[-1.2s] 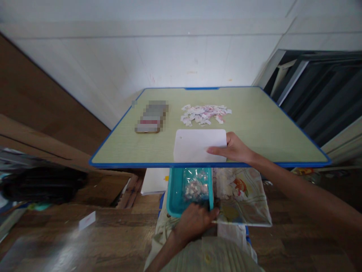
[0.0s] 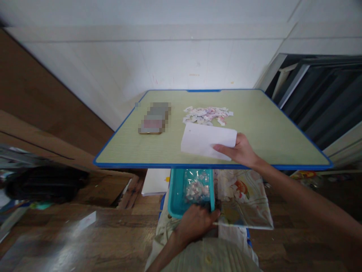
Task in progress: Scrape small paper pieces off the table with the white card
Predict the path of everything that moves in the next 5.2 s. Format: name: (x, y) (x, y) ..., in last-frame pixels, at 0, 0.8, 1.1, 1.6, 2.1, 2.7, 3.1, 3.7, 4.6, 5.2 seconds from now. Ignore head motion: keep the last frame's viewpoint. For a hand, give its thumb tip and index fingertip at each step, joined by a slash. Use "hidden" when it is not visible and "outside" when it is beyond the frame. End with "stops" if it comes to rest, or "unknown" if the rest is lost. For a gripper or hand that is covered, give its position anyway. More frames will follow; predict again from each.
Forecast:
white card: (208, 142) (205, 147) (216, 129) (250, 106) (253, 109) (247, 123) (244, 130) (242, 135) (242, 138) (255, 105)
white paper scrap: hidden hidden hidden hidden (229, 129) (231, 144) (233, 152) (236, 163) (240, 170) hidden
right hand: (216, 151)/(219, 153) (214, 155)/(219, 158) (224, 131)/(222, 127) (256, 106)/(258, 102) (257, 109)/(256, 106) (253, 119)/(249, 116) (251, 127)/(245, 125) (249, 130)/(242, 129) (249, 133)/(242, 132) (258, 106)/(260, 101)

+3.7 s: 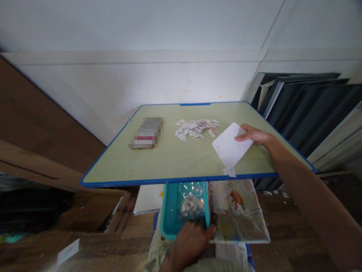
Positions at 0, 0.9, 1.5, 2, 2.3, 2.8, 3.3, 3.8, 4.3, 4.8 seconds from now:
white card: (232, 146) (233, 149) (243, 117) (239, 118) (239, 118) (238, 123) (239, 128) (235, 141) (234, 149) (231, 129)
white paper scrap: (230, 173) (234, 180) hidden hidden hidden hidden hidden hidden hidden hidden
small white paper scrap: hidden hidden hidden hidden (220, 136) (220, 136) (222, 148) (229, 168) (231, 176) hidden
right hand: (238, 141)/(233, 139) (239, 143)/(233, 142) (245, 117)/(247, 113) (243, 119)/(244, 115) (243, 120)/(243, 116) (243, 123)/(241, 119) (243, 126)/(241, 123) (240, 138)/(236, 137) (239, 143)/(234, 142) (237, 129)/(233, 126)

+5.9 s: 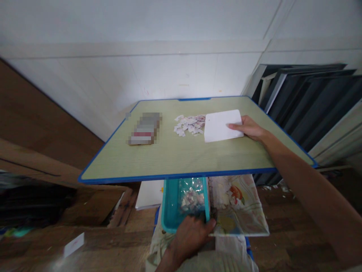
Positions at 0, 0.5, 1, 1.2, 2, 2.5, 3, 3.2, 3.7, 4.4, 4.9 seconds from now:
white card: (223, 126) (235, 120) (226, 125) (230, 119) (229, 126) (228, 126) (224, 125) (225, 127) (222, 128) (200, 145) (186, 154)
pink paper scrap: hidden hidden hidden (213, 144) (212, 147) (210, 147) (207, 151) (207, 151) (207, 151) (203, 163) hidden
right hand: (230, 127)/(227, 125) (239, 121)/(237, 118) (233, 126)/(230, 125) (236, 120)/(233, 118) (235, 126)/(232, 124) (233, 127)/(231, 126) (231, 126)/(228, 125) (230, 127)/(228, 126) (228, 130)/(226, 127) (207, 151)/(208, 150) (194, 159)/(195, 158)

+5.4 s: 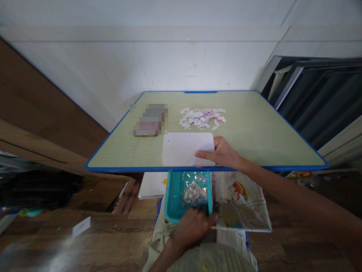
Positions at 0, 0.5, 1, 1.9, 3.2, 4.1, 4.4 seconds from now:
white card: (188, 150) (220, 111) (243, 109) (240, 118) (240, 113) (239, 126) (242, 135)
white paper scrap: hidden hidden (215, 127) (218, 136) (219, 138) (223, 148) (233, 162)
right hand: (199, 156)/(197, 154) (229, 116)/(225, 113) (248, 111)/(247, 105) (244, 118)/(241, 113) (245, 114)/(244, 108) (243, 126)/(239, 121) (246, 131)/(240, 127)

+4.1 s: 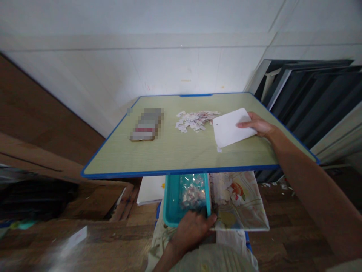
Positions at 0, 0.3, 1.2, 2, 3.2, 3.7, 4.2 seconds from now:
white card: (234, 128) (237, 136) (238, 138) (240, 140) (226, 118) (228, 120) (229, 116)
white paper scrap: (219, 150) (230, 163) (235, 168) (236, 168) hidden hidden hidden
right hand: (238, 127)/(234, 122) (241, 132)/(235, 128) (243, 135)/(237, 132) (245, 136)/(238, 133) (232, 120)/(230, 114) (232, 122)/(229, 117) (233, 119)/(231, 114)

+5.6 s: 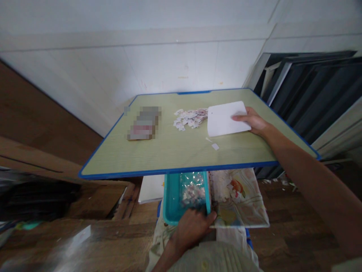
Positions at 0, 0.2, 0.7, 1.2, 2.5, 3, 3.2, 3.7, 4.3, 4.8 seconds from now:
white card: (228, 119) (228, 123) (233, 129) (235, 137) (236, 110) (234, 117) (233, 119) (223, 124) (223, 121) (223, 119)
white paper scrap: (215, 146) (216, 146) (221, 151) (229, 163) hidden hidden hidden hidden hidden hidden
right hand: (233, 120)/(230, 115) (233, 122)/(229, 118) (237, 126)/(233, 122) (241, 134)/(235, 131) (239, 112)/(238, 106) (237, 117)/(235, 113) (237, 119)/(235, 114) (230, 124)/(225, 119) stops

